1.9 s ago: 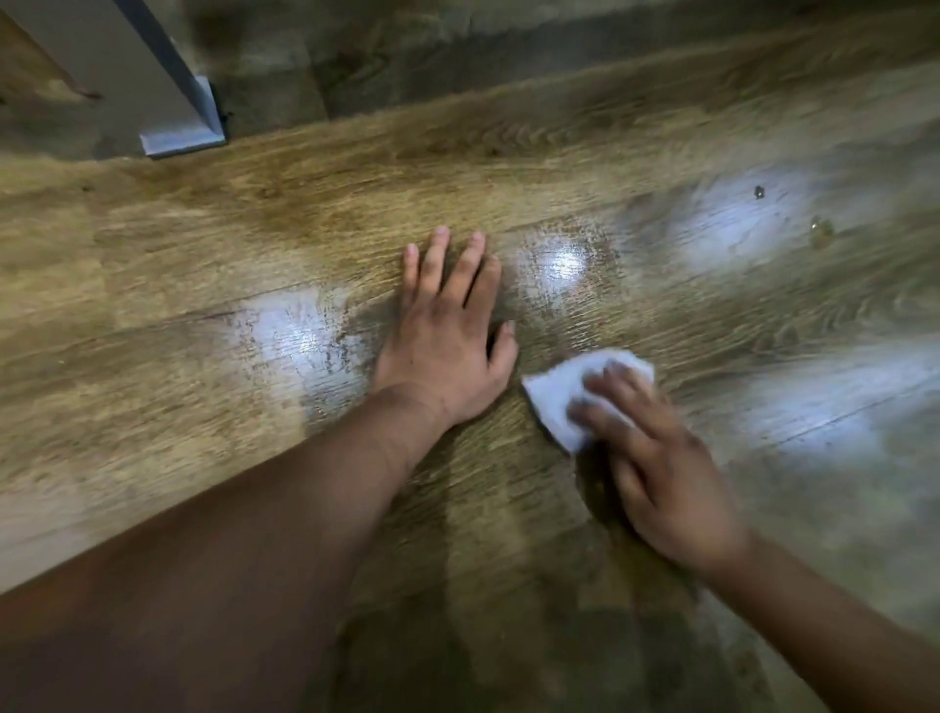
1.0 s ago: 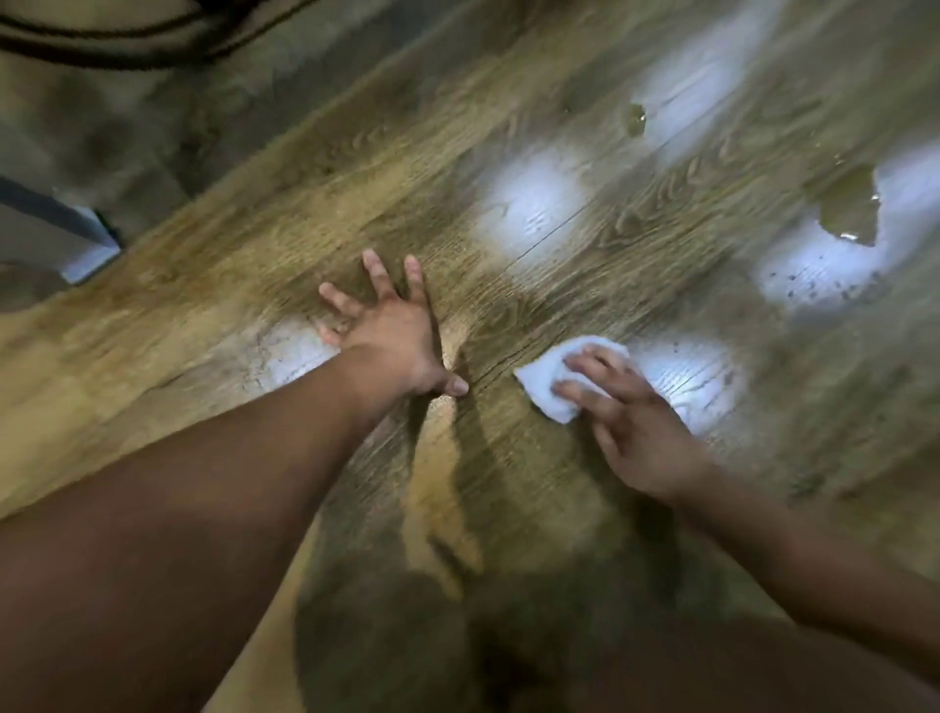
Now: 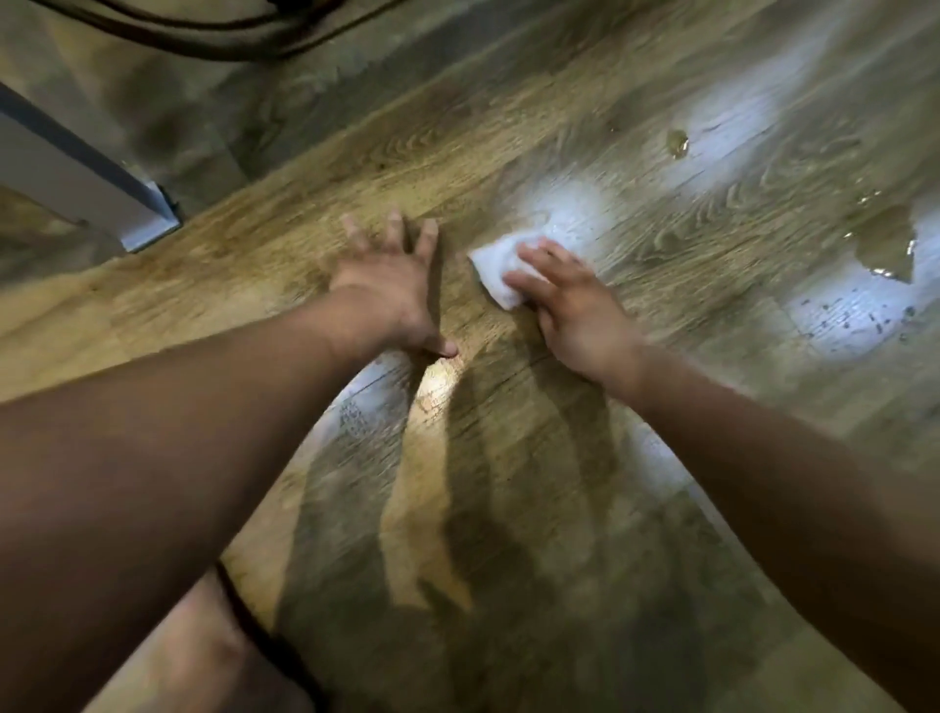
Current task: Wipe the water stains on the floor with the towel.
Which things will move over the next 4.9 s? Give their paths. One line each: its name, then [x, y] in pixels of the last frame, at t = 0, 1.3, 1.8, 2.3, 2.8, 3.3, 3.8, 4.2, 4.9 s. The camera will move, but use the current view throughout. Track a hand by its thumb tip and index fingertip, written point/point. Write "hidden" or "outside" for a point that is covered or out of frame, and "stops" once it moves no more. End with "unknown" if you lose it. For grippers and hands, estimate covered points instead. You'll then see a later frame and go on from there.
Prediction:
small white towel: [510, 265] [430, 120] [546, 264] [600, 329] [549, 255] [682, 289] [823, 308] [636, 406] [716, 177]
left hand: [458, 354]/[436, 219] [445, 356]/[444, 216] [446, 353]/[444, 210] [443, 352]/[444, 214] [491, 381]/[501, 250] [555, 427]/[546, 281] [555, 428]/[545, 285] [574, 390]/[544, 285] [535, 250]/[519, 204]
right hand: [554, 319]/[527, 290] [450, 154]/[422, 128] [557, 291]/[520, 263] [625, 364]/[586, 334] [579, 316]/[541, 278] [686, 335]/[665, 298] [819, 350]/[802, 313] [677, 419]/[641, 379] [722, 216]/[709, 182]

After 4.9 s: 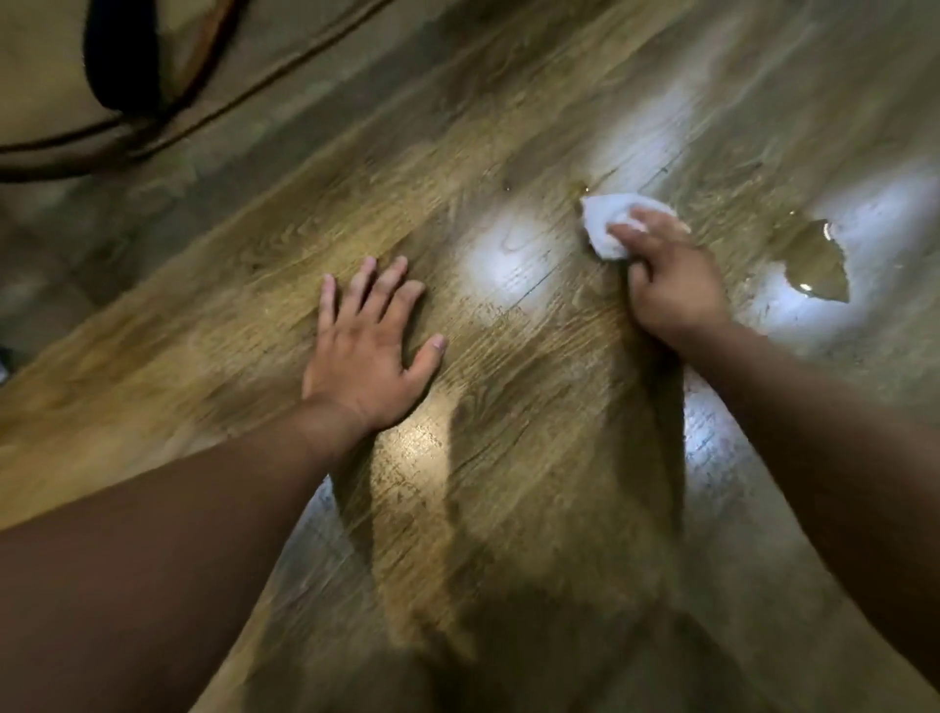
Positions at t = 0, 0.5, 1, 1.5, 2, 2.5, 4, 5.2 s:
small white towel: [624, 222] [492, 338] [480, 319] [510, 166] [481, 146] [448, 114] [626, 25] [624, 175]
left hand: [442, 332]/[419, 282] [438, 330]/[415, 278] [439, 333]/[418, 283] [438, 334]/[417, 286] [435, 346]/[418, 296] [436, 339]/[416, 294] [425, 202]/[411, 175] [562, 218]/[553, 186]
right hand: [639, 263]/[620, 227] [539, 344]/[501, 320] [511, 352]/[471, 333] [499, 236]/[483, 212] [477, 200]/[470, 168] [436, 176]/[413, 154] [634, 60]/[621, 33] [645, 212]/[612, 170]

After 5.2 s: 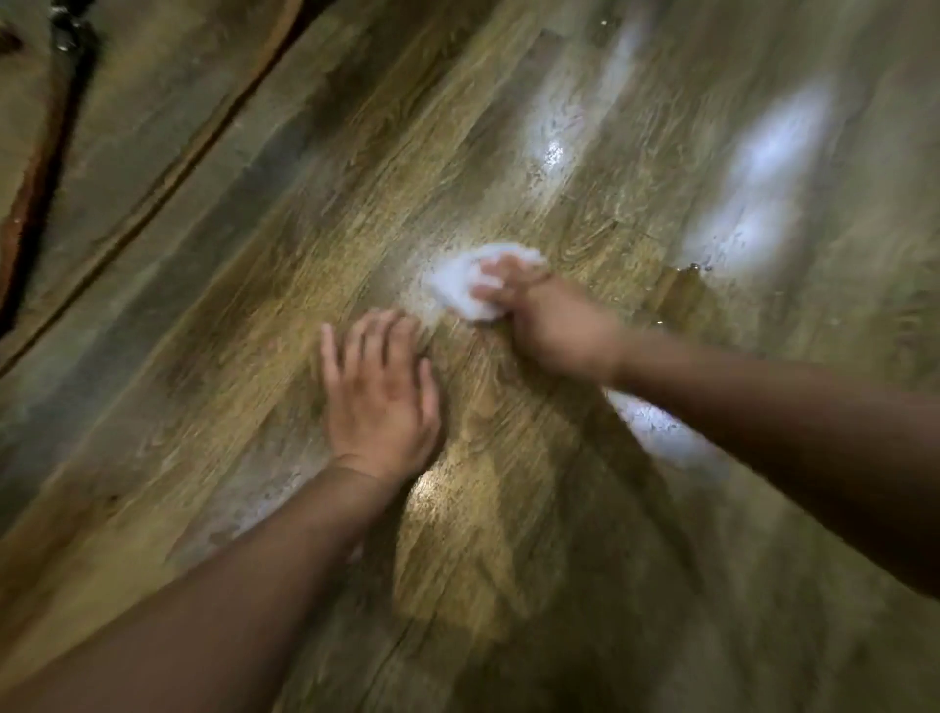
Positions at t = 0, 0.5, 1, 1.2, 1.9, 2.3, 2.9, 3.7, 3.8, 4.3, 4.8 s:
small white towel: [482, 278] [539, 298] [601, 213] [551, 347] [706, 146] [697, 267] [641, 418] [671, 420] [758, 329] [742, 557] [779, 513]
left hand: [421, 359]/[407, 322] [516, 380]/[496, 344] [516, 377]/[492, 336] [516, 377]/[494, 338] [519, 374]/[494, 330] [517, 374]/[494, 331] [517, 374]/[494, 334] [531, 379]/[496, 331] [558, 378]/[511, 309] [671, 520]/[694, 361] [669, 526]/[701, 365]
right hand: [513, 310]/[470, 273] [545, 338]/[518, 289] [601, 258]/[586, 212] [559, 372]/[535, 330] [741, 182]/[722, 161] [713, 308]/[676, 267] [664, 469]/[614, 399] [734, 448]/[674, 397] [782, 378]/[734, 328] [772, 577]/[720, 527] [779, 588]/[743, 517]

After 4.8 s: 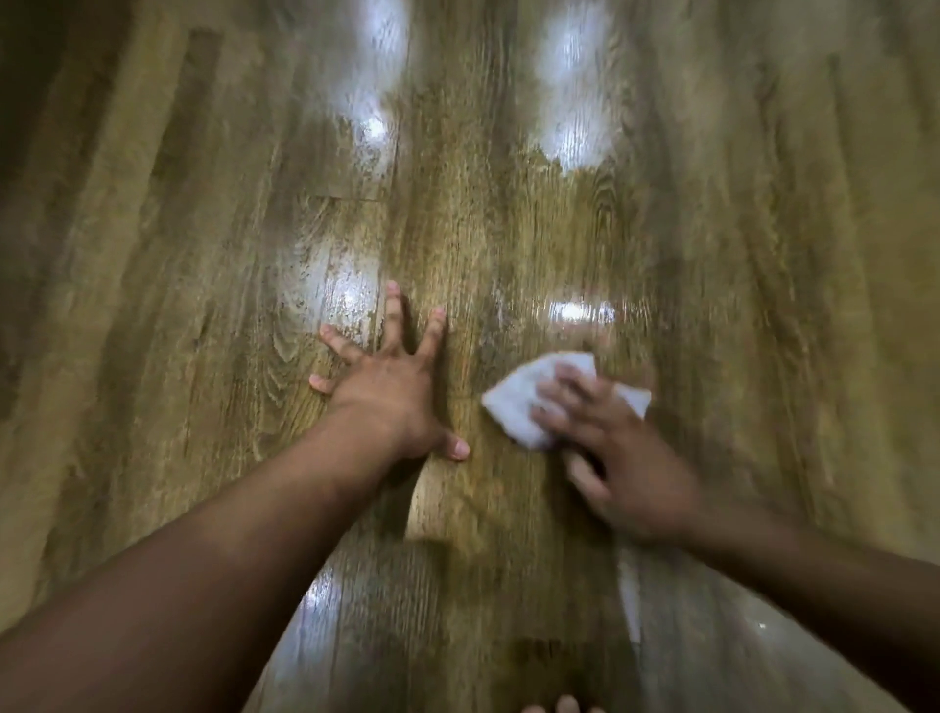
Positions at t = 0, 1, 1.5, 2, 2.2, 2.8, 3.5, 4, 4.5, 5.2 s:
small white towel: [549, 395] [552, 159] [557, 135] [439, 133] [596, 75] [522, 50] outside [260, 12] [558, 58] [550, 11]
left hand: [469, 450]/[444, 301] [467, 454]/[455, 293] [195, 363]/[213, 275] [254, 198]/[247, 135] [287, 139]/[276, 103] [283, 147]/[275, 106] [287, 150]/[275, 100] [286, 150]/[270, 90] [285, 147]/[264, 76] [287, 152]/[265, 81]
right hand: [562, 456]/[530, 412] [543, 181]/[549, 145] [525, 185]/[535, 140] [452, 174]/[434, 119] [572, 91]/[596, 107] [493, 56]/[534, 56] [351, 31]/[347, 25] [280, 45]/[247, 18] [543, 95]/[546, 88] [545, 45]/[555, 56]

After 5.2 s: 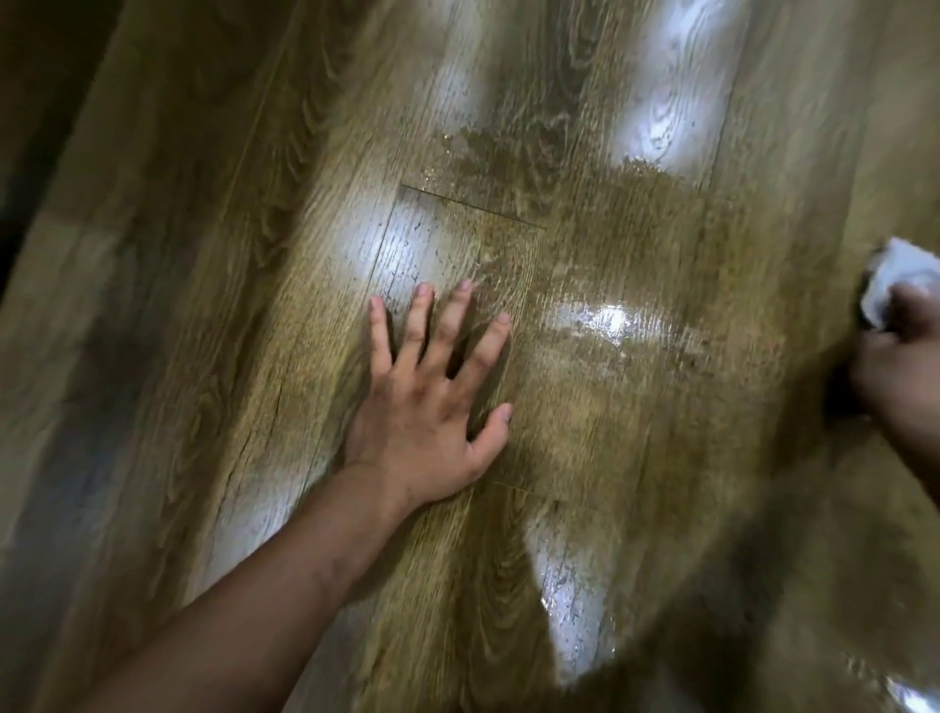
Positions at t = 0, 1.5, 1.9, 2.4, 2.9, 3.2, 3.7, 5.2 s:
small white towel: [902, 282] [695, 225] [445, 57] [383, 140] [447, 352] [685, 53] [762, 289] [812, 157]
left hand: [498, 402]/[494, 307] [450, 164]/[437, 115] [333, 188]/[329, 147] [324, 185]/[328, 145] [327, 183]/[328, 144] [334, 192]/[335, 144] [558, 207]/[557, 160] [561, 224]/[550, 181]
right hand: [887, 339]/[869, 321] [635, 305]/[613, 244] [455, 103]/[426, 45] [414, 171]/[361, 137] [511, 367]/[462, 342] [674, 100]/[655, 50] [799, 304]/[762, 258] [787, 224]/[796, 144]

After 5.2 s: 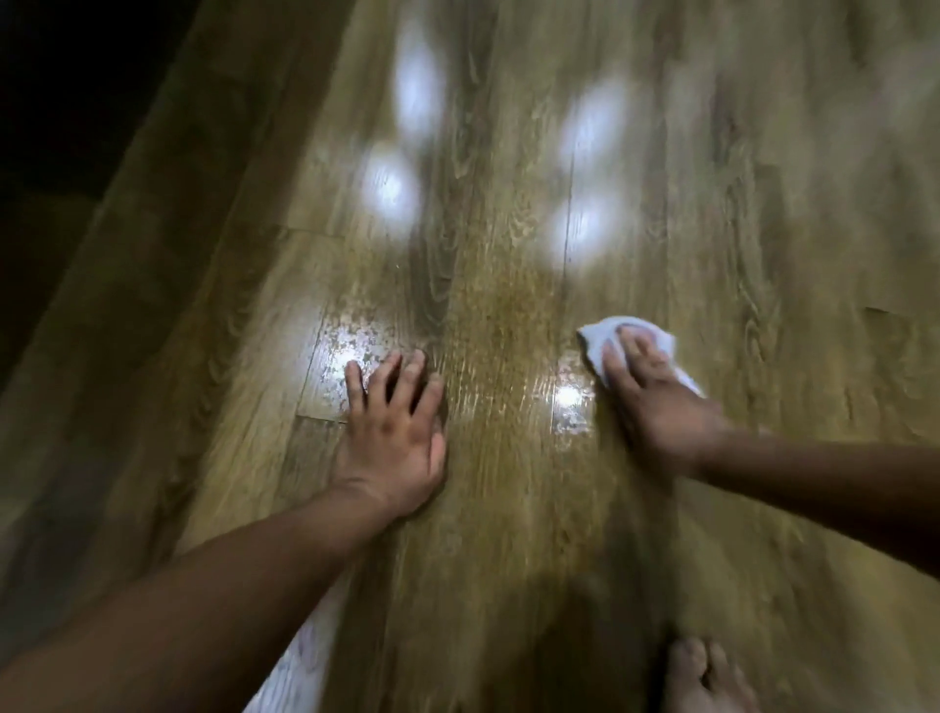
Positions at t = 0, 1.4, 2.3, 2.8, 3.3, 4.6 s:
small white towel: [629, 348] [735, 279] [398, 237] [734, 275] [379, 236] [626, 261]
left hand: [438, 429]/[430, 384] [435, 418]/[427, 381] [363, 378]/[334, 334] [365, 370]/[322, 316] stops
right hand: [623, 400]/[616, 337] [732, 301]/[731, 307] [354, 275]/[382, 220] [705, 300]/[734, 288] [426, 274]/[423, 229] [621, 288]/[625, 256]

